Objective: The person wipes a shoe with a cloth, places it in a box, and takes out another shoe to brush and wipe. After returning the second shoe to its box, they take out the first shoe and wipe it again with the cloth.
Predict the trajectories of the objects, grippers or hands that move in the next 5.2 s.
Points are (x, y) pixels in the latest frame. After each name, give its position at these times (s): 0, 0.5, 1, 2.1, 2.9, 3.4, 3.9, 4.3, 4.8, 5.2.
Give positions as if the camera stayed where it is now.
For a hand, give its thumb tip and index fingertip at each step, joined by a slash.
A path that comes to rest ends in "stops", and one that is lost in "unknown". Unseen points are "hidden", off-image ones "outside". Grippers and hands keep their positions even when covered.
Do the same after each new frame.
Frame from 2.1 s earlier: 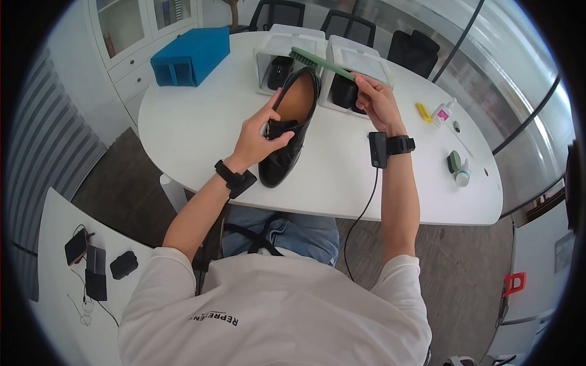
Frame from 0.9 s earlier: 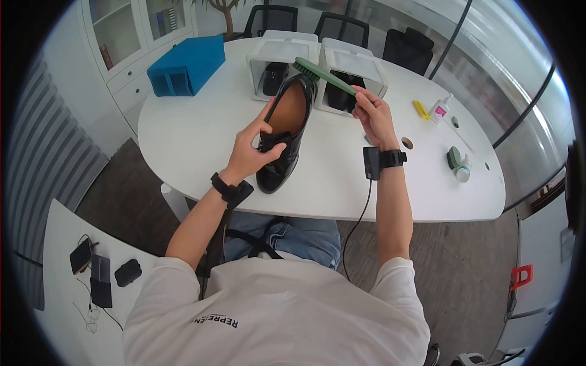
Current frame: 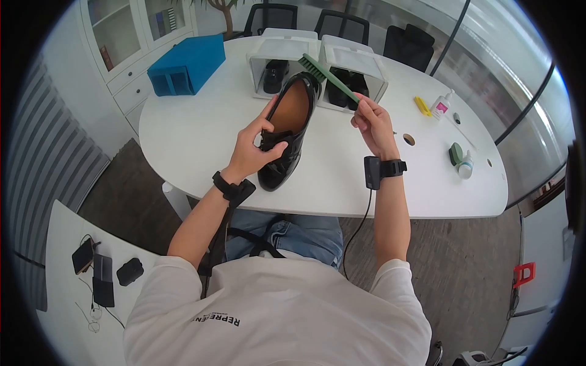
black leather lace-up shoe: (288, 135) (289, 135) (289, 135) (279, 127) (269, 131) (267, 139) (269, 139) stops
green long-handled shoe brush: (331, 78) (336, 81) (340, 90) (325, 112) (298, 136) (304, 131) stops
left hand: (279, 145)/(267, 136) (279, 146)/(267, 137) (279, 146)/(266, 137) (270, 131)/(255, 126) (255, 118)/(252, 113) (252, 118)/(253, 119) (256, 117)/(255, 120) (260, 117)/(258, 119) stops
right hand: (362, 101)/(351, 95) (366, 104)/(356, 98) (361, 114)/(351, 106) (341, 129)/(336, 117) (321, 141)/(316, 131) (325, 139)/(321, 131) (325, 141)/(320, 134) stops

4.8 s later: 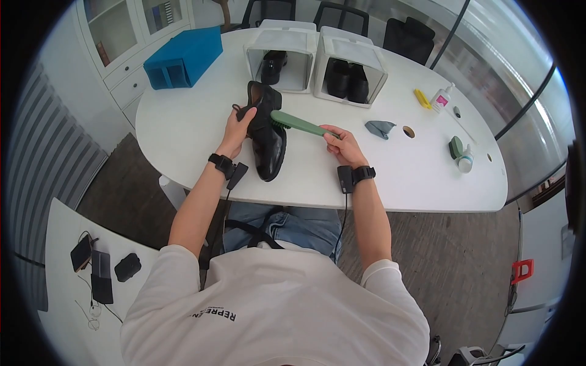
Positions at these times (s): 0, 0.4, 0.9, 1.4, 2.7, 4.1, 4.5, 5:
black leather lace-up shoe: (266, 130) (270, 131) (269, 128) (265, 130) (250, 129) (250, 130) (257, 124) (263, 126)
green long-handled shoe brush: (305, 125) (305, 126) (302, 138) (308, 124) (315, 124) (338, 128) stops
left hand: (255, 108)/(253, 110) (259, 109)/(255, 111) (259, 109)/(254, 111) (251, 110)/(250, 111) (229, 116)/(237, 120) (228, 115)/(236, 118) (241, 106)/(240, 108) (257, 130)/(266, 120)
right hand: (325, 134)/(319, 129) (324, 134)/(318, 128) (323, 142)/(316, 136) (327, 133)/(322, 128) (335, 128)/(331, 127) (357, 128)/(365, 124) (373, 130)/(380, 127) (374, 132)/(378, 129)

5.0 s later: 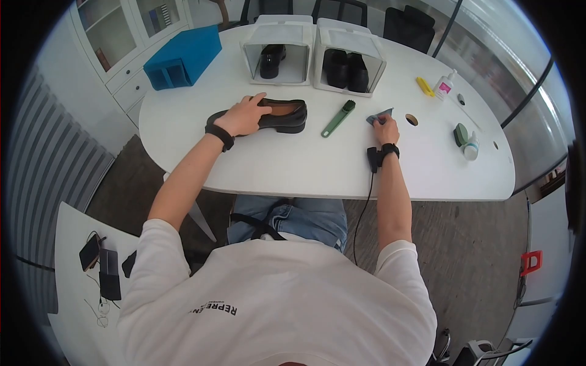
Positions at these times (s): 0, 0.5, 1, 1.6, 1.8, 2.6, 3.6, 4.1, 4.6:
black leather lace-up shoe: (262, 119) (252, 117) (253, 113) (250, 105) (250, 105) (250, 107) (250, 101) (243, 99) (257, 111)
gray-blue cloth: (379, 117) (378, 118) (343, 99) (302, 106) (300, 100) (299, 102) (293, 109) (278, 98) (253, 102)
left hand: (256, 124)/(265, 113) (290, 127)/(286, 113) (278, 116)/(290, 109) (279, 105)/(294, 97) (280, 106)/(291, 96) (292, 112)/(293, 99) (283, 99)/(283, 91) (271, 80)/(275, 81) (257, 72)/(265, 88)
right hand: (376, 121)/(380, 118) (377, 122)/(379, 118) (345, 103)/(345, 104) (304, 114)/(311, 109) (302, 108)/(309, 98) (303, 100)/(314, 92) (297, 110)/(302, 100) (288, 98)/(293, 87) (268, 104)/(269, 94)

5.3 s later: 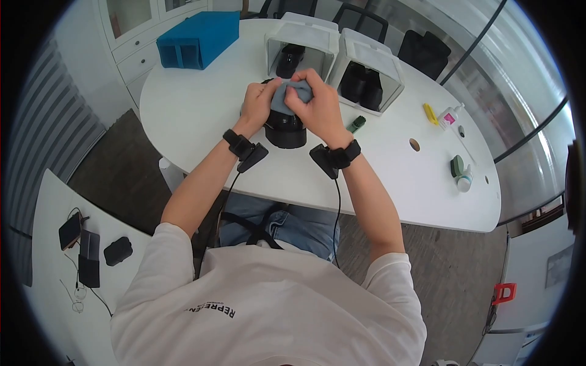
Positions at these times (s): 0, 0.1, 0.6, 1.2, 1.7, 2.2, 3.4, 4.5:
black leather lace-up shoe: (284, 121) (285, 121) (275, 108) (267, 116) (271, 118) (267, 118) (272, 121) (278, 125)
gray-blue cloth: (290, 95) (288, 93) (295, 129) (285, 115) (297, 103) (282, 136) (290, 134) (276, 133)
left hand: (278, 80)/(278, 101) (275, 77)/(275, 100) (263, 72)/(262, 93) (258, 76)/(253, 100) (254, 80)/(260, 97) (252, 78)/(250, 102) (238, 96)/(258, 104) (251, 97)/(250, 120)
right hand: (289, 92)/(296, 81) (286, 91)/(292, 80) (292, 125)/(298, 117) (282, 118)/(290, 108) (295, 98)/(298, 93) (281, 133)/(287, 123) (286, 137)/(292, 129) (279, 132)/(284, 122)

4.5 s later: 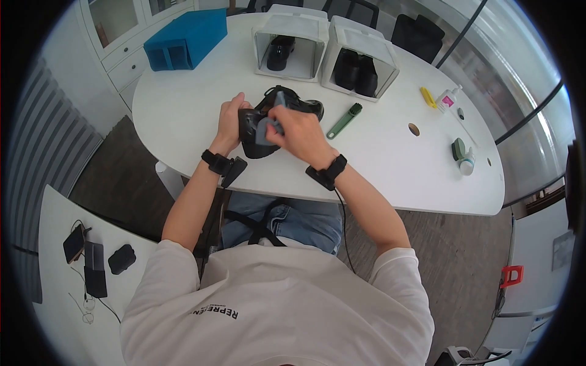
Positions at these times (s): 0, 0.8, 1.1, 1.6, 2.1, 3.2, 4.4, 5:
gray-blue cloth: (268, 127) (265, 124) (281, 103) (268, 112) (276, 124) (294, 108) (284, 114) (303, 90)
left hand: (241, 92)/(242, 115) (229, 93)/(234, 123) (238, 102)/(241, 131) (241, 101)/(247, 118) (249, 108)/(251, 120) (248, 108)/(249, 118) (242, 109)/(243, 117) (243, 109)/(243, 118)
right hand: (271, 126)/(276, 115) (269, 121)/(274, 115) (283, 99)/(290, 95) (271, 109)/(279, 108) (276, 124)/(283, 118) (294, 108)/(300, 103) (285, 122)/(289, 111) (306, 89)/(311, 82)

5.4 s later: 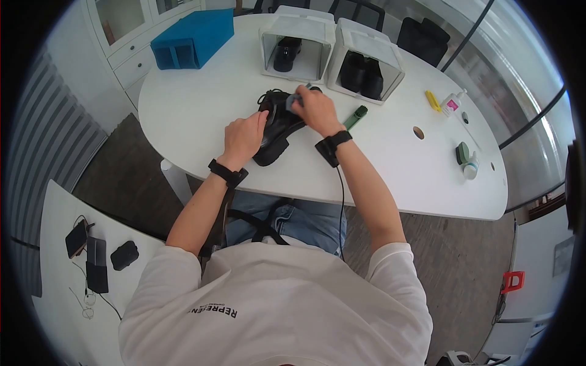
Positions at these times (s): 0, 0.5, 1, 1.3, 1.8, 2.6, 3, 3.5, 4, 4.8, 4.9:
black leather lace-up shoe: (279, 124) (296, 125) (291, 118) (277, 116) (282, 114) (285, 116) stops
gray-blue cloth: (295, 102) (329, 103) (285, 123) (295, 112) (316, 99) (318, 105) (324, 97) (311, 110) (327, 107) (336, 114) (335, 112)
left hand: (265, 114)/(260, 123) (285, 123)/(273, 131) (263, 116)/(267, 113) (258, 108)/(265, 104) (259, 106)/(265, 104) (261, 107)/(267, 105) (277, 103)/(271, 100) (289, 106)/(283, 93) stops
right hand: (296, 103)/(300, 96) (330, 102)/(334, 99) (284, 126)/(290, 120) (301, 112)/(306, 106) (320, 96)/(325, 92) (321, 105)/(324, 99) (327, 96)/(330, 91) (313, 112)/(317, 106) (330, 106)/(332, 103) (339, 113)/(341, 108) (339, 110)/(341, 106)

